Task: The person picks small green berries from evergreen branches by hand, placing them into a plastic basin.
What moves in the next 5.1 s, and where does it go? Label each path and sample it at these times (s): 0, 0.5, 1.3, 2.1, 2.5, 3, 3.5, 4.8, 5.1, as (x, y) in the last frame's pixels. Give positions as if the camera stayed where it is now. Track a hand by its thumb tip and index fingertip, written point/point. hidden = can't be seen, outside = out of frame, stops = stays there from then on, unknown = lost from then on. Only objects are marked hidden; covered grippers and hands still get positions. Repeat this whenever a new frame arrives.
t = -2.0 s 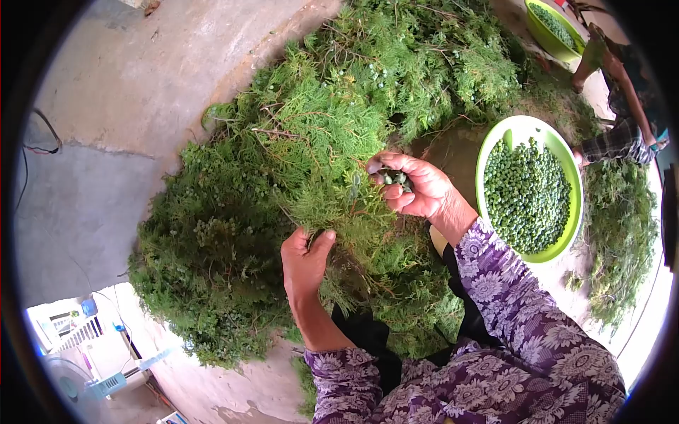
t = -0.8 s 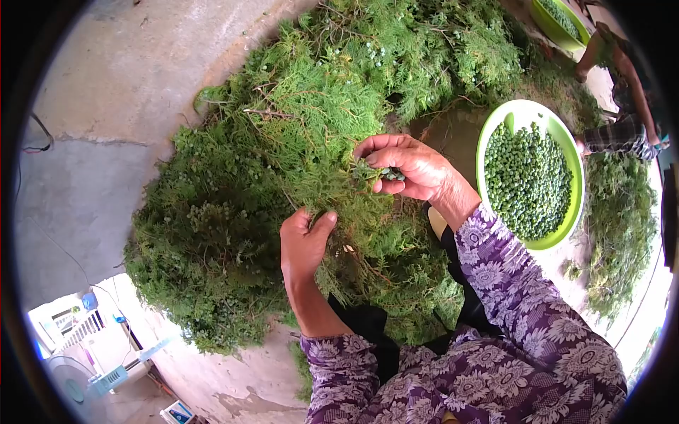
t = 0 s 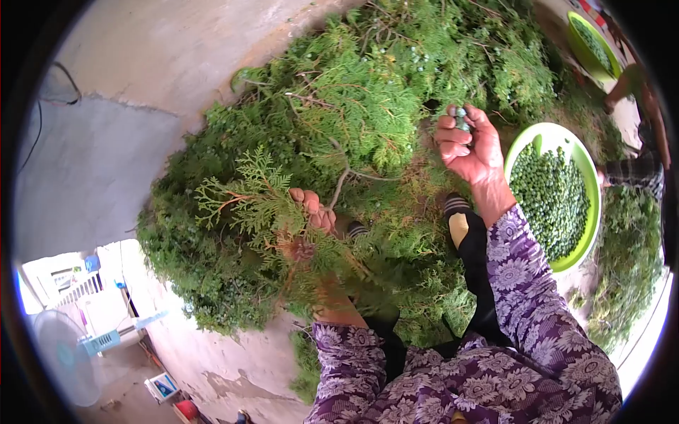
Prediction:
forked evergreen branch: (292, 223) (284, 237) (297, 227) hidden hidden hidden hidden hidden hidden
left hand: (277, 212)/(299, 196) (262, 218)/(278, 200) (258, 214)/(270, 212) (336, 203)/(316, 188) (398, 236)/(379, 228) (334, 281)/(304, 251) (326, 266)/(314, 250) (333, 266)/(327, 250) (336, 267)/(329, 251)
right hand: (470, 106)/(460, 112) (463, 111)/(454, 113) (559, 177)/(558, 179) (436, 271)/(428, 252) (439, 305)/(440, 299) (334, 282)/(331, 282) (340, 279)/(342, 280) (335, 272)/(333, 272) (330, 271)/(329, 271)

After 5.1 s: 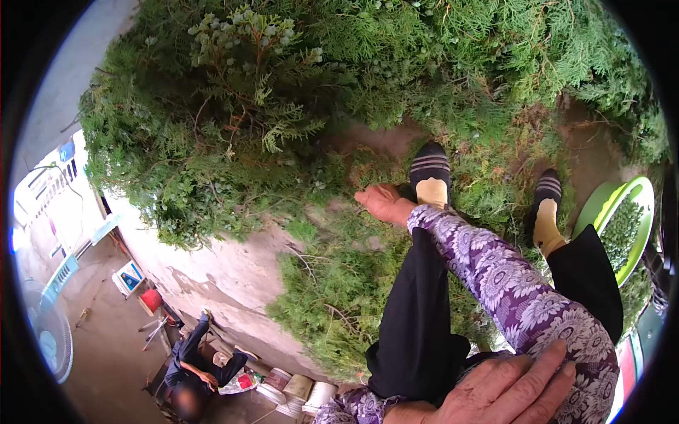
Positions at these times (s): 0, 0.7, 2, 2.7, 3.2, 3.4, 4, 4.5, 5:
few loose green berries: hidden (422, 199) outside (493, 421) (635, 306) hidden hidden hidden hidden
small evergreen sprig: hidden hidden hidden hidden hidden hidden hidden (469, 134) (545, 317)
left hand: (549, 388)/(565, 369) (574, 402)/(597, 377) (488, 423)/outside outside (504, 401)/(509, 393) (515, 390)/(522, 384) (519, 342)/(534, 319) (533, 343)/(547, 316) (561, 314)/(525, 260)
right hand: (370, 202)/(368, 201) (415, 192)/(406, 193) outside/(495, 422) (501, 416)/(501, 408) (635, 305)/(637, 293) (630, 281)/(629, 276) (484, 147)/(480, 139) (487, 147)/(481, 146) (553, 302)/(545, 300)

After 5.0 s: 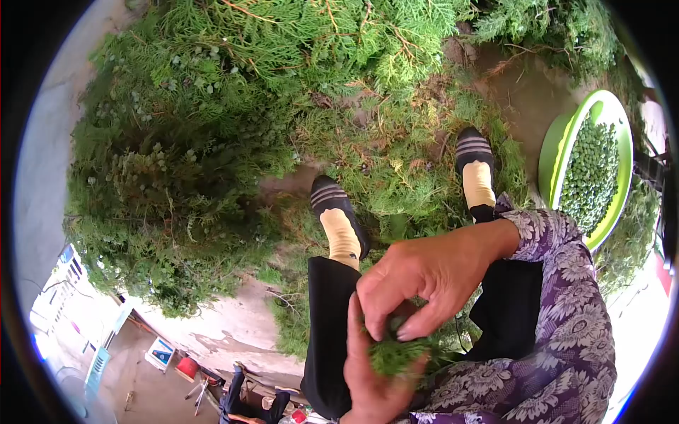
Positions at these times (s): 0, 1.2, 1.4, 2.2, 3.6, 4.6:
small evergreen sprig: (397, 353) (374, 293) (370, 281) (437, 316) hidden hidden
left hand: (436, 342)/(370, 292) (370, 305)/(358, 287) (399, 294)/(361, 268) (414, 301)/(414, 298) (434, 327)/(420, 289) (451, 320)/(440, 280)
right hand: (405, 336)/(384, 338) (395, 248)/(381, 248) (399, 297)/(391, 286) (437, 301)/(410, 293) (416, 218)/(414, 208) (416, 111)/(407, 109)

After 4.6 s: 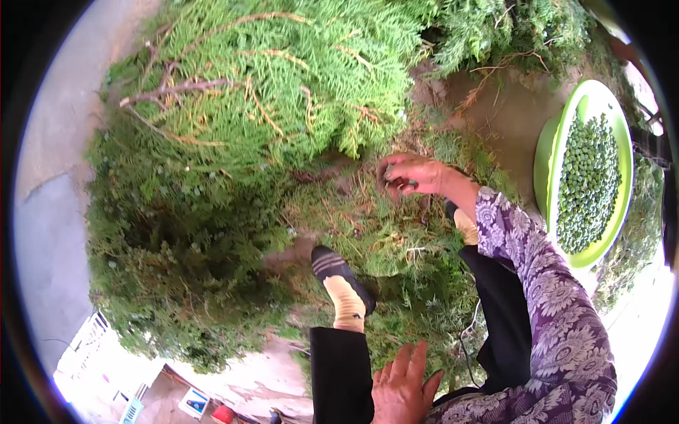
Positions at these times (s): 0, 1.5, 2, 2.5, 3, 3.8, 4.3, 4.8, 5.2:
large evergreen branch with berries: (281, 85) (270, 42) (235, 172) outside (365, 253) (346, 338) (365, 344) (297, 375) (292, 371)
left hand: (436, 376)/(419, 345) (413, 416)/(388, 397) outside outside (320, 317)/(310, 255) (373, 423)/(371, 357) outside outside/(284, 412) outside/(236, 404)
right hand: (388, 176)/(380, 175) (163, 105)/(168, 76) unknown

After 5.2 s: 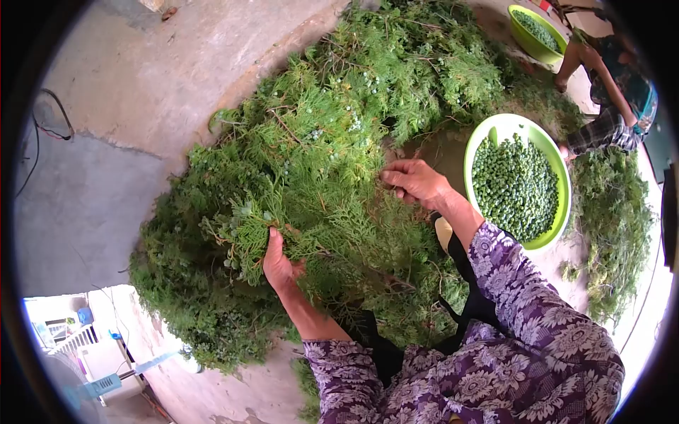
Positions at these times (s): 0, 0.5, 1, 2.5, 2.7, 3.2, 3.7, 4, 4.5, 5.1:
large evergreen branch with berries: (308, 233) (315, 232) (345, 232) (322, 231) (322, 231) (326, 236) (321, 239) (318, 240) (327, 235) (315, 236)
handful of green berries: hidden hidden hidden (394, 198) (387, 195) (394, 181) (394, 192) (386, 199) (386, 187) (377, 196)
left hand: (271, 227)/(280, 226) (289, 239)/(296, 233) (289, 233)/(302, 224) (287, 227)/(294, 227) (298, 224)/(302, 229) (292, 233)/(296, 236) (300, 236)/(295, 235) (313, 231)/(302, 231) (334, 230)/(326, 223) (300, 217)/(297, 224)
right hand: (384, 172)/(383, 175) (376, 211)/(366, 196) (374, 235)/(376, 231) (395, 215)/(383, 201) (383, 211)/(374, 202) (387, 177)/(382, 176) (387, 191)/(391, 192) (381, 195)/(380, 196) (372, 180)/(376, 180) (366, 194)/(362, 190)

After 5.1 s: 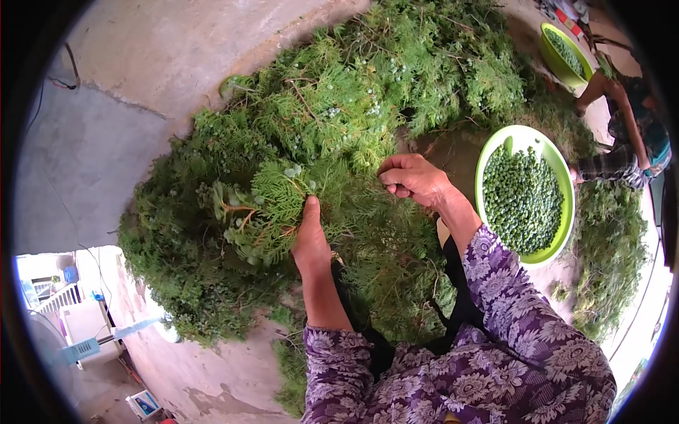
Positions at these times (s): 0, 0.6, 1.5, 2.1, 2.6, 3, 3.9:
large evergreen branch with berries: (324, 217) (317, 215) (318, 214) (344, 203) (344, 205) (348, 210) (350, 215)
handful of green berries: (395, 184) hidden hidden hidden (419, 156) (473, 137) hidden
left hand: (313, 195)/(306, 202) (318, 197)/(306, 201) (356, 200)/(348, 194) (375, 218)/(365, 196) (363, 211)/(341, 192) (357, 210)/(342, 196) (370, 222)/(357, 206)
right hand: (384, 180)/(380, 176) (375, 177)/(387, 178) (355, 188)/(366, 213) (363, 203)/(380, 208) (417, 136)/(408, 141) (482, 123)/(479, 124) (511, 145)/(509, 145)

